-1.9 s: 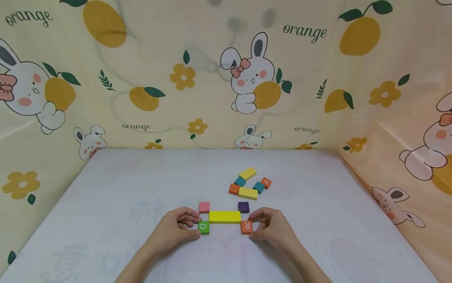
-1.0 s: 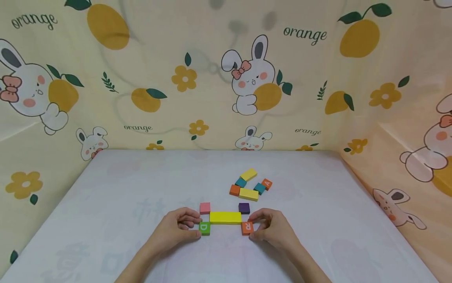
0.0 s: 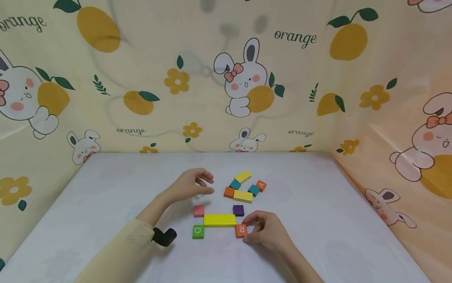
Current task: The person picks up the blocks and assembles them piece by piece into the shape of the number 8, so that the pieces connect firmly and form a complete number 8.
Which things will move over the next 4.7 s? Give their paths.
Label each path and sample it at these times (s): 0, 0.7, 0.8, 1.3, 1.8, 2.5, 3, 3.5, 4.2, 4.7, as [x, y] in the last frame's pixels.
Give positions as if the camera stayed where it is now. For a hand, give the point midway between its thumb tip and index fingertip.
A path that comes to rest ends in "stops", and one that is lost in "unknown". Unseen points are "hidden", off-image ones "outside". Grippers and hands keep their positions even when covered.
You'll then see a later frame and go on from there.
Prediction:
plain orange square block: [229, 192] [229, 192] [229, 192] [230, 193] [227, 193] [202, 203] [197, 249] [199, 249] [202, 246] [201, 245]
left hand: [218, 185] [230, 187] [231, 188] [234, 190] [231, 190] [205, 204] [200, 249] [202, 249] [204, 248] [204, 246]

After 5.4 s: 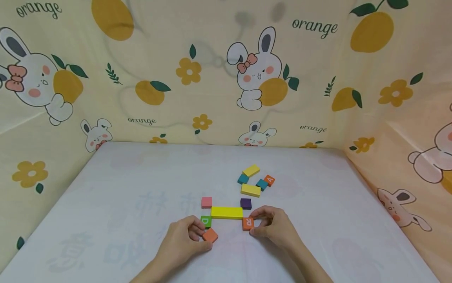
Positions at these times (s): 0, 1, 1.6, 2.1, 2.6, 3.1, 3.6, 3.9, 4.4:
right hand: [254, 223] [254, 224] [254, 225] [255, 225] [261, 223] [283, 188] [278, 181] stops

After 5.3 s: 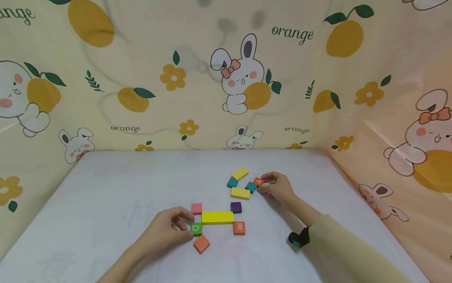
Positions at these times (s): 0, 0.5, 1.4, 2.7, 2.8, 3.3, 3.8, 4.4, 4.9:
orange block with letter A: [258, 182] [259, 181] [261, 194] [241, 243] [240, 243] [237, 242] stops
right hand: [264, 183] [265, 182] [267, 194] [248, 246] [247, 245] [244, 244] [243, 245] [244, 245] [251, 227]

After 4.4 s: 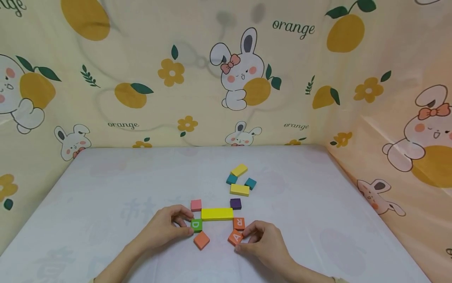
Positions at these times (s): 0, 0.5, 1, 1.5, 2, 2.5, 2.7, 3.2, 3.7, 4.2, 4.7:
right hand: [244, 241] [251, 223] [253, 190] [252, 185] [250, 188] [248, 192] [249, 192] [249, 192] stops

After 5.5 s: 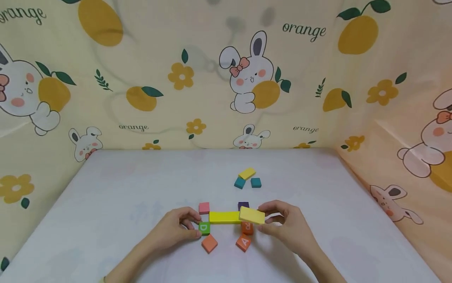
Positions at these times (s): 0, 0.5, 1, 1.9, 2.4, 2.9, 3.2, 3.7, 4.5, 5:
pale yellow rectangular block: [252, 215] [231, 244] [227, 250] stops
left hand: [205, 227] [206, 226] [206, 226] [206, 226] [205, 226] [205, 226] [204, 226] [207, 238] [213, 244] [211, 243]
right hand: [261, 218] [241, 244] [237, 250] [235, 247] [249, 238] [248, 243] stops

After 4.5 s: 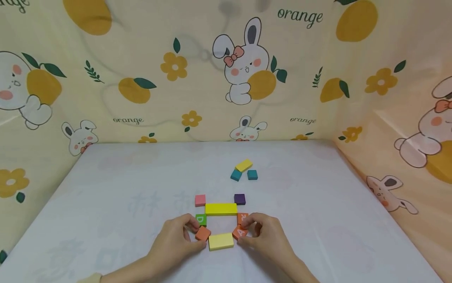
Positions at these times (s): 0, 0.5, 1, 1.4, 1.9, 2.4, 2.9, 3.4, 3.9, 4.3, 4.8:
left hand: [208, 236] [206, 236] [206, 236] [207, 237] [221, 244] [222, 244] [223, 243] [194, 205] [200, 216] [201, 219] [202, 220]

